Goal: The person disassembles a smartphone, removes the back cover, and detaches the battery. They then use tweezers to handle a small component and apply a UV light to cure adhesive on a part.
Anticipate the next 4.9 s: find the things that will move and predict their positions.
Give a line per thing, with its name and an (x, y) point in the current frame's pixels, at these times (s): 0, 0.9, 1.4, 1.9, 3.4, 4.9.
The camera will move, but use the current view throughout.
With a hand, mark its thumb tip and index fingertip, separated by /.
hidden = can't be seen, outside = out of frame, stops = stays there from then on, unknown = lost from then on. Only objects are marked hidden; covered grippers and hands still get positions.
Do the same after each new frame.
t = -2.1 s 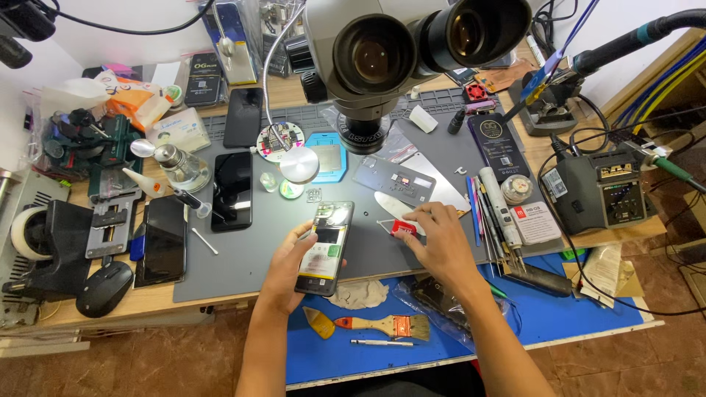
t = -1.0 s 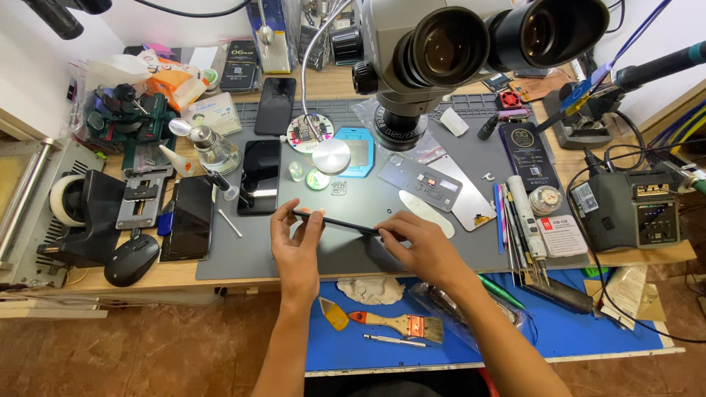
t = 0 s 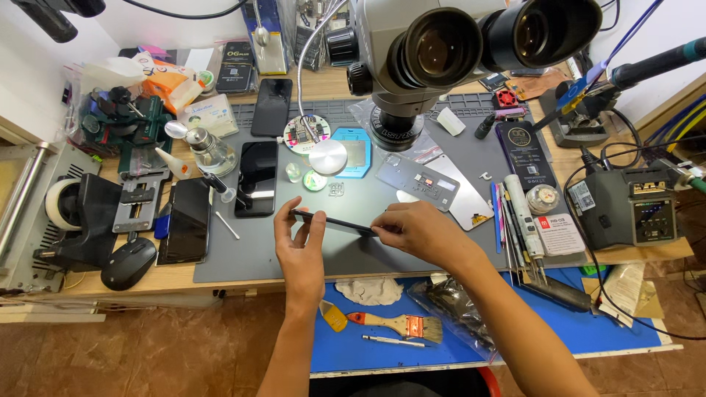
smartphone body with exposed battery: (336, 223) (333, 226) (326, 228) (342, 232) (353, 243) (347, 240)
black phone rear frame: (336, 223) (333, 226) (326, 228) (342, 232) (353, 243) (347, 240)
left hand: (320, 213)/(296, 200) (326, 219)/(305, 210) (350, 231)/(317, 208) (358, 234)/(334, 214) (371, 241)/(361, 221) (370, 235)/(352, 222)
right hand: (378, 230)/(375, 231) (349, 227)/(339, 216) (335, 234)/(327, 228) (346, 235)/(343, 230) (371, 249)/(372, 248) (406, 229)/(402, 220)

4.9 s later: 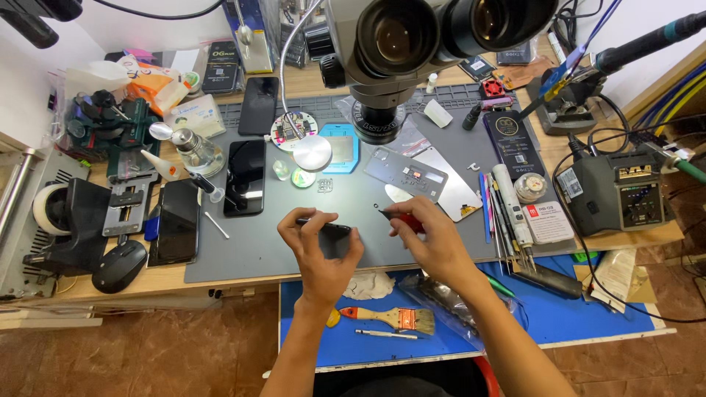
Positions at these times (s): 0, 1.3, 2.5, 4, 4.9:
smartphone body with exposed battery: (331, 235) (339, 230) (344, 232) (340, 240) (362, 230)
black phone rear frame: (331, 235) (339, 230) (344, 232) (340, 240) (362, 230)
red-handled pry tool: (404, 221) hidden hidden hidden (404, 243)
left hand: (354, 229)/(335, 217) (357, 228)/(352, 219) (361, 226)/(355, 217) (356, 232)/(328, 208) (385, 239)/(350, 196)
right hand: (390, 222)/(386, 213) (363, 227)/(360, 222) (370, 223)/(361, 222) (386, 229)/(382, 228) (383, 236)/(383, 237)

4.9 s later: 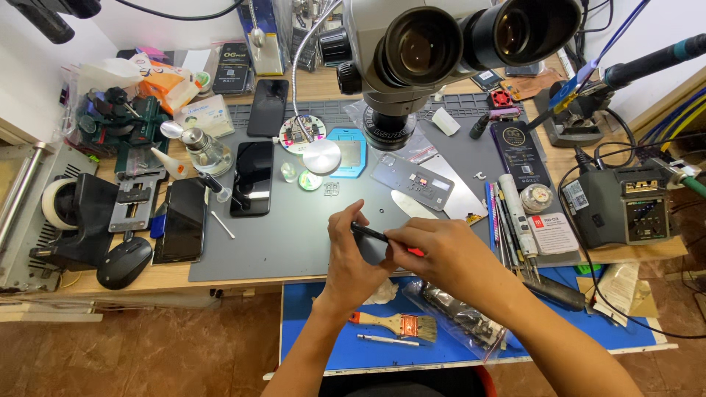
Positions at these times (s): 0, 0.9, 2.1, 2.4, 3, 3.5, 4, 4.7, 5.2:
smartphone body with exposed battery: (371, 236) (376, 233) (363, 238) (319, 234) (314, 234) (311, 234) (308, 231) (314, 232) (316, 234)
black phone rear frame: (371, 236) (376, 233) (363, 238) (319, 234) (314, 234) (311, 234) (308, 231) (314, 232) (316, 234)
left hand: (392, 245)/(360, 202) (404, 256)/(382, 208) (352, 248)/(365, 233) (307, 236)/(279, 225) (320, 237)/(260, 209) (313, 235)/(257, 211) (306, 230)/(253, 213) (322, 234)/(261, 213) (334, 246)/(265, 214)
right hand: (391, 243)/(391, 244) (387, 238)/(387, 237) (383, 246)/(376, 236) (370, 254)/(362, 251) (359, 251)/(354, 251) (360, 249)/(351, 249) (355, 239)/(349, 240) (352, 243)/(347, 240) (338, 239)/(324, 234)

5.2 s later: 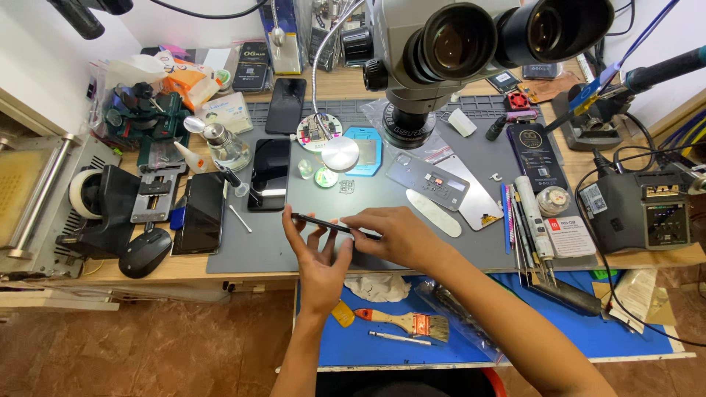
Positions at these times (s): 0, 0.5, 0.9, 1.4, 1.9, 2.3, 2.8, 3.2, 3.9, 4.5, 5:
smartphone body with exposed battery: (334, 227) (328, 228) (326, 229) (327, 231) (340, 231) (343, 226) (346, 231) (359, 232) (387, 227) (368, 216) (360, 218)
black phone rear frame: (334, 227) (328, 228) (331, 229) (336, 230) (340, 231) (343, 226) (346, 231) (359, 232) (385, 228) (364, 224) (355, 227)
left hand: (351, 240)/(285, 207) (367, 237)/(296, 208) (366, 241)/(298, 207) (360, 247)/(294, 213) (348, 249)/(289, 204) (345, 243)/(296, 202) (324, 221)/(323, 200) (323, 207)/(328, 191) (368, 208)/(355, 183) (346, 213)/(328, 187) (334, 219)/(320, 192)
right hand: (356, 233)/(342, 228) (340, 228)/(323, 190) (326, 231)/(307, 220) (313, 230)/(305, 219) (363, 269)/(366, 215) (359, 260)/(369, 205) (377, 231)/(368, 224) (399, 238)/(366, 241) (408, 241)/(402, 227) (383, 245)/(384, 223) (373, 251)/(374, 225)

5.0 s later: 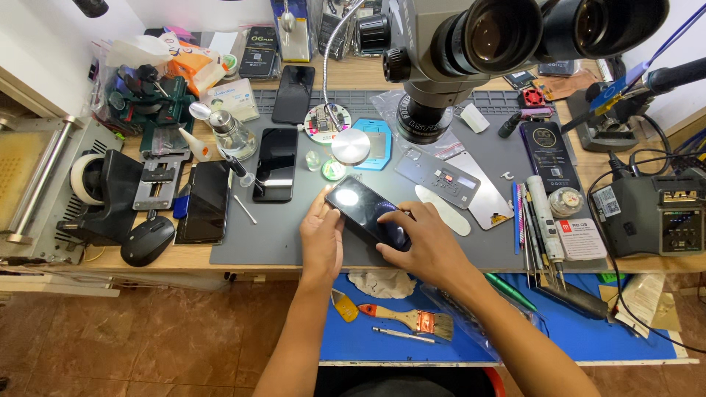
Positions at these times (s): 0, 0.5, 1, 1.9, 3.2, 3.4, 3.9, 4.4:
smartphone body with exposed battery: (368, 214) (364, 215) (365, 218) (406, 201) (405, 220) (405, 227) (428, 224) (446, 230)
black phone rear frame: (363, 223) (358, 224) (360, 229) (356, 223) (330, 229) stops
left hand: (342, 214)/(328, 185) (330, 216)/(323, 195) (329, 214)/(322, 194) (316, 223)/(311, 206) (376, 239)/(371, 215) (393, 234)/(387, 213) (403, 235)/(403, 215) (362, 205)/(361, 203)
right hand: (381, 247)/(382, 221) (377, 249)/(375, 225) (380, 241)/(377, 216) (437, 211)/(425, 200) (445, 233)/(424, 222) (439, 240)/(423, 231) (423, 259)/(453, 212) (446, 264)/(467, 215)

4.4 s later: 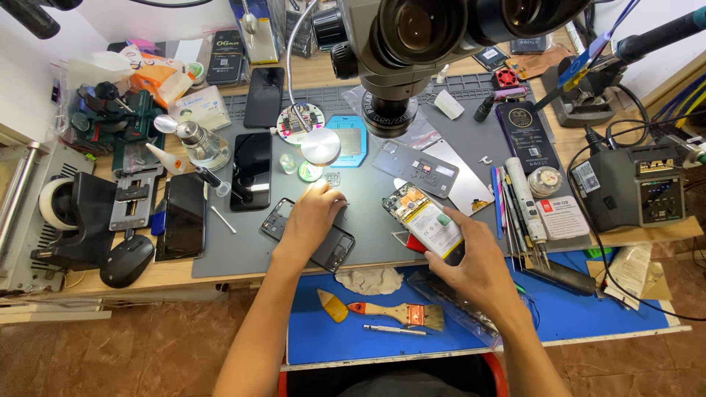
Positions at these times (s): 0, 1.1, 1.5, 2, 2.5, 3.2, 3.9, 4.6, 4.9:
smartphone body with exposed battery: (427, 223) (440, 201) (450, 208) (404, 239) (399, 230) (390, 219) (386, 232) stops
red-handled pry tool: (413, 241) (413, 241) (423, 244) (242, 241) (236, 238) (231, 243) stops
tiny phone component: (344, 204) hidden hidden hidden hidden hidden (339, 177) stops
left hand: (343, 205)/(341, 203) (345, 231)/(347, 222) (418, 252)/(415, 252) (245, 255)/(246, 252) (242, 247)/(239, 245) (331, 204)/(326, 200) (334, 174)/(332, 176) stops
right hand: (428, 257)/(445, 206) (436, 234)/(461, 196) (446, 235)/(471, 197) (414, 272)/(419, 229) (403, 263)/(416, 223) (383, 237)/(390, 212) (344, 177)/(346, 174) stops

